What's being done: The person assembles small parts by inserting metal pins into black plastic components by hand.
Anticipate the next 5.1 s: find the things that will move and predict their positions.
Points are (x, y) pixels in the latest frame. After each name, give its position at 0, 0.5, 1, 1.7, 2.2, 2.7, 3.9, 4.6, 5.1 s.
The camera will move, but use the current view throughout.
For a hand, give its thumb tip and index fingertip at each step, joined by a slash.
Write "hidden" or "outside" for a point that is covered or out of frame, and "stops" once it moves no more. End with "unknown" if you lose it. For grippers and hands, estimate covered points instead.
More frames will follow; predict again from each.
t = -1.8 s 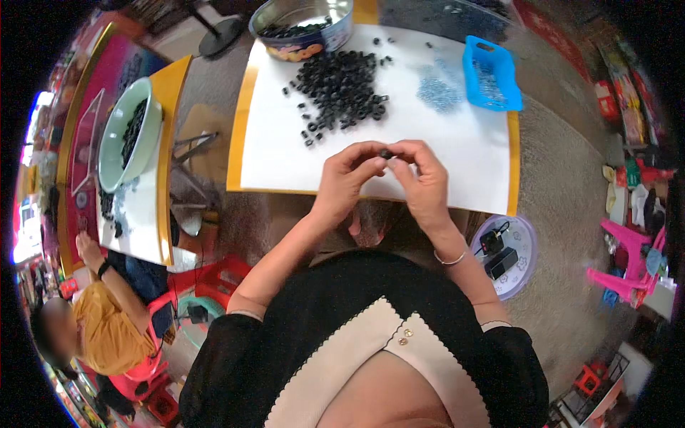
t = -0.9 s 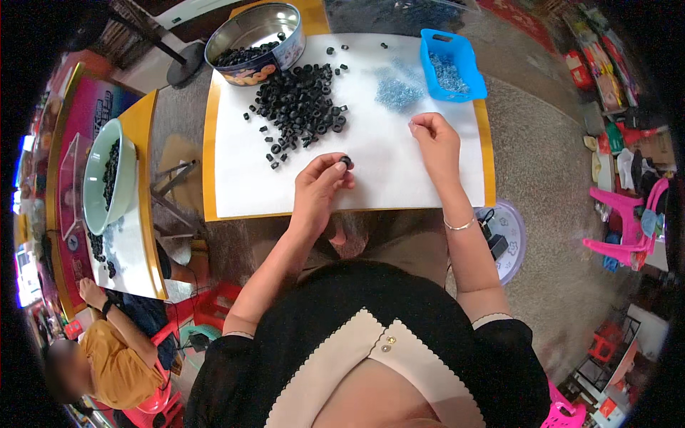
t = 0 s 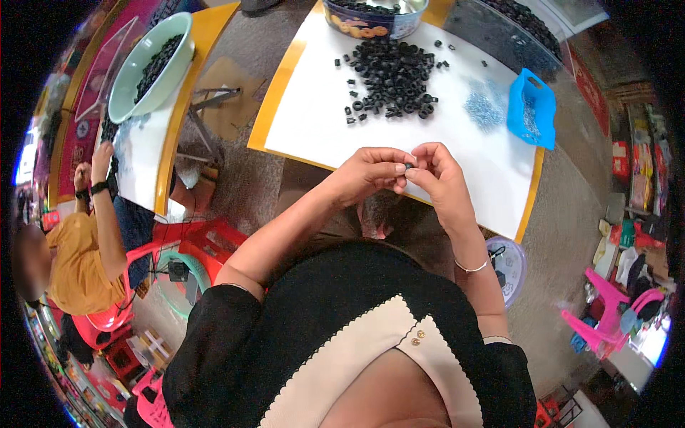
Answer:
black plastic cap: (409, 167) (353, 155) (374, 144) (397, 162) (399, 160) (401, 158) hidden hidden hidden
small black plastic insert: hidden hidden (398, 136) (404, 166) hidden hidden hidden hidden hidden
black plastic cap: hidden hidden hidden hidden (425, 110) (425, 110) (425, 110) (423, 111) (423, 145)
left hand: (402, 166)/(414, 163) (346, 155)/(358, 149) (367, 143)/(378, 137) (393, 162)/(401, 154) (401, 167)/(411, 167) (395, 153)/(410, 155) (367, 147)/(378, 145) (378, 145)/(386, 148) (412, 139)/(416, 137)
right hand: (410, 169)/(414, 158) (369, 121)/(361, 116) (403, 140)/(398, 130) (411, 172)/(414, 162) (411, 176)/(412, 159) (415, 175)/(413, 158) (547, 20)/(545, 19) (422, 117)/(428, 110) (423, 151)/(426, 139)

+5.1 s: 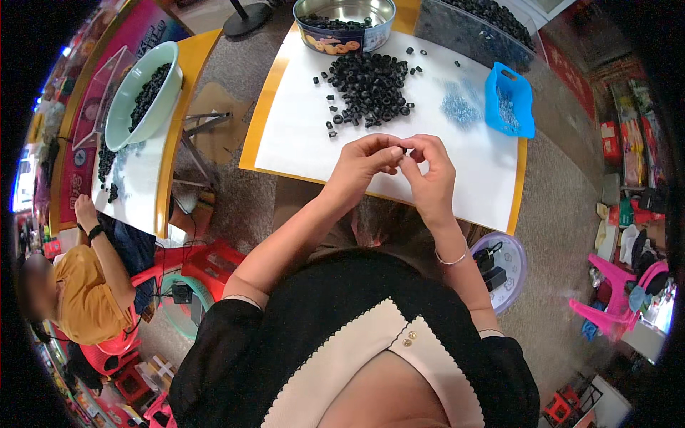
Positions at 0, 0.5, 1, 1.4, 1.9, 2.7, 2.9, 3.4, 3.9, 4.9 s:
black plastic cap: (404, 150) (400, 164) (391, 159) (394, 161) (424, 160) (412, 176) (407, 167) (379, 160) (357, 164) (323, 169)
tiny metal pin: hidden hidden hidden (469, 135) (451, 160) hidden hidden hidden hidden hidden
left hand: (393, 146)/(398, 143) (391, 161)/(397, 156) (385, 159)/(393, 152) (388, 159)/(396, 153) (418, 156)/(423, 153) (404, 173)/(416, 172) (398, 163)/(411, 162) (369, 158)/(383, 157) (354, 167)/(363, 157) (317, 170)/(329, 163)
right hand: (405, 156)/(406, 144) (411, 167)/(411, 160) (473, 127)/(474, 128) (474, 136)/(475, 135) (454, 164)/(454, 160) (417, 175)/(418, 172) (423, 167)/(419, 166) (425, 166)/(424, 159) (386, 166)/(384, 160) (365, 145)/(364, 139)

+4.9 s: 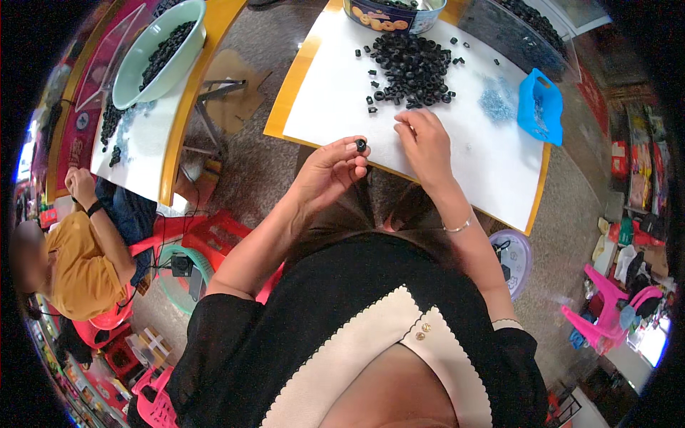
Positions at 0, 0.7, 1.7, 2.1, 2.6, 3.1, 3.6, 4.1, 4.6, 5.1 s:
black plastic cap: (361, 144) (367, 146) (410, 156) (414, 156) (409, 154) hidden hidden hidden hidden hidden
small black plastic insert: hidden (395, 120) (422, 159) (421, 161) hidden hidden hidden hidden hidden hidden
left hand: (353, 145)/(364, 139) (359, 146)/(371, 138) (407, 162)/(412, 149) (410, 158)/(419, 149) (406, 149)/(420, 156) (416, 158)/(420, 162) (421, 145)/(431, 150) (415, 153)/(424, 160) (418, 119)/(423, 114) (409, 111)/(419, 114)
right hand: (402, 126)/(402, 120) (399, 125)/(397, 118) (425, 164)/(428, 157) (421, 167)/(427, 159) (425, 167)/(425, 153) (420, 175)/(419, 152) (534, 7)/(539, 5) (442, 81)/(444, 76) (445, 112)/(445, 106) (444, 135)/(445, 131)

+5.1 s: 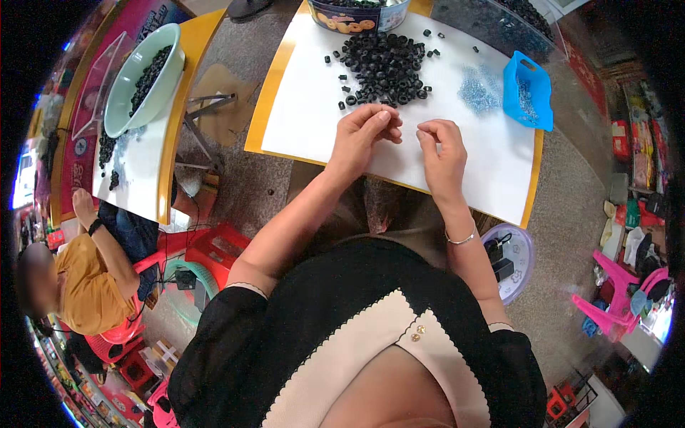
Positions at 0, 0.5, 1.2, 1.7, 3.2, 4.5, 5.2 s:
black plastic cap: hidden hidden hidden (283, 155) hidden (418, 155) (418, 141)
left hand: (383, 113)/(395, 114) (334, 117)/(345, 121) (376, 177)/(381, 185) (262, 173)/(263, 175) (241, 168)/(245, 169) (416, 153)/(425, 147) (416, 137)/(424, 137)
right hand: (423, 133)/(425, 129) (423, 107)/(424, 90) (424, 106)/(425, 95) (426, 107)/(426, 96) (427, 107)/(431, 94) (448, 174)/(457, 161) (483, 122)/(486, 122)

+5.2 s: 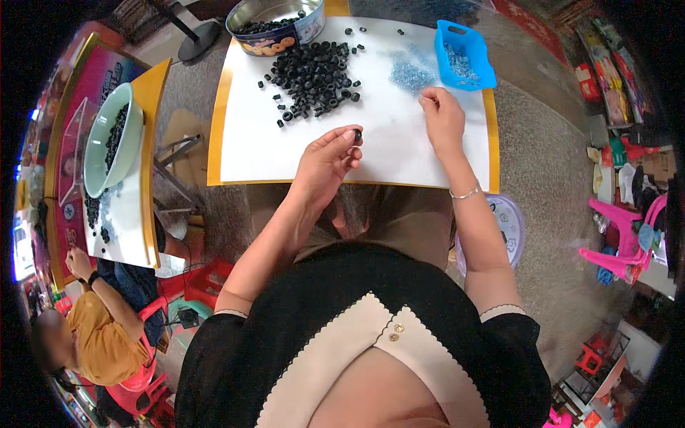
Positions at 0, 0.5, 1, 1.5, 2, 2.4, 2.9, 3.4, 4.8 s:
black plastic cap: (356, 136) (386, 132) (383, 154) (355, 136) (342, 116) (359, 113) (358, 115) (356, 120) (369, 135)
small black plastic insert: hidden hidden hidden hidden (359, 92) (361, 108) (363, 116) (364, 123) (376, 138)
tiny metal pin: (420, 97) (390, 124) hidden hidden hidden hidden hidden hidden hidden
left hand: (350, 133)/(360, 130) (378, 129)/(384, 125) (379, 155)/(386, 153) (343, 135)/(357, 130) (330, 116)/(341, 112) (349, 114)/(355, 107) (353, 118)/(357, 107) (355, 126)/(355, 112) (365, 141)/(369, 126)
right hand: (423, 99)/(426, 98) (402, 129)/(397, 123) (387, 156)/(389, 147) (374, 81)/(370, 76) (364, 95)/(362, 91) (369, 110)/(366, 104) (368, 118)/(370, 111) (371, 129)/(373, 120) (385, 140)/(382, 134)

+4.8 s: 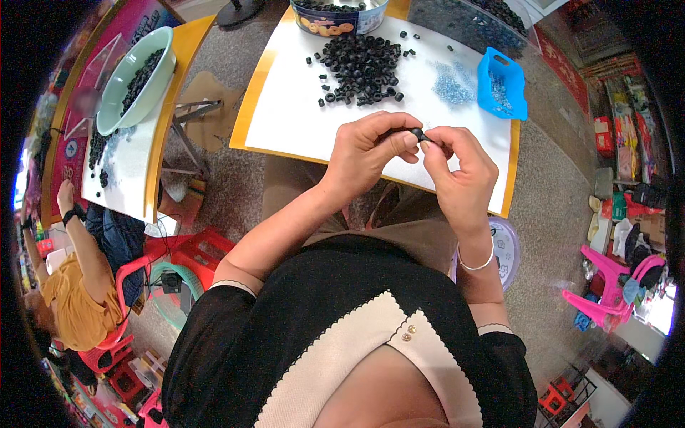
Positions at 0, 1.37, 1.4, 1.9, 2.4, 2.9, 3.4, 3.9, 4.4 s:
black plastic cap: (398, 96) (398, 96) (398, 96) (398, 96) (398, 96) (398, 96) (398, 96) (399, 95) (408, 113)
left hand: (413, 139)/(417, 126) (408, 140)/(420, 143) (408, 140)/(418, 144) (419, 146)/(426, 157) (426, 152)/(427, 160) (395, 111)/(417, 122) (366, 118)/(383, 129) (362, 118)/(372, 124) (390, 117)/(401, 121)
right hand: (433, 142)/(432, 136) (414, 155)/(416, 134) (415, 155)/(415, 133) (422, 162)/(419, 147) (426, 148)/(411, 133) (409, 133)/(410, 112) outside (402, 102)/(405, 93) (410, 125)/(406, 111)

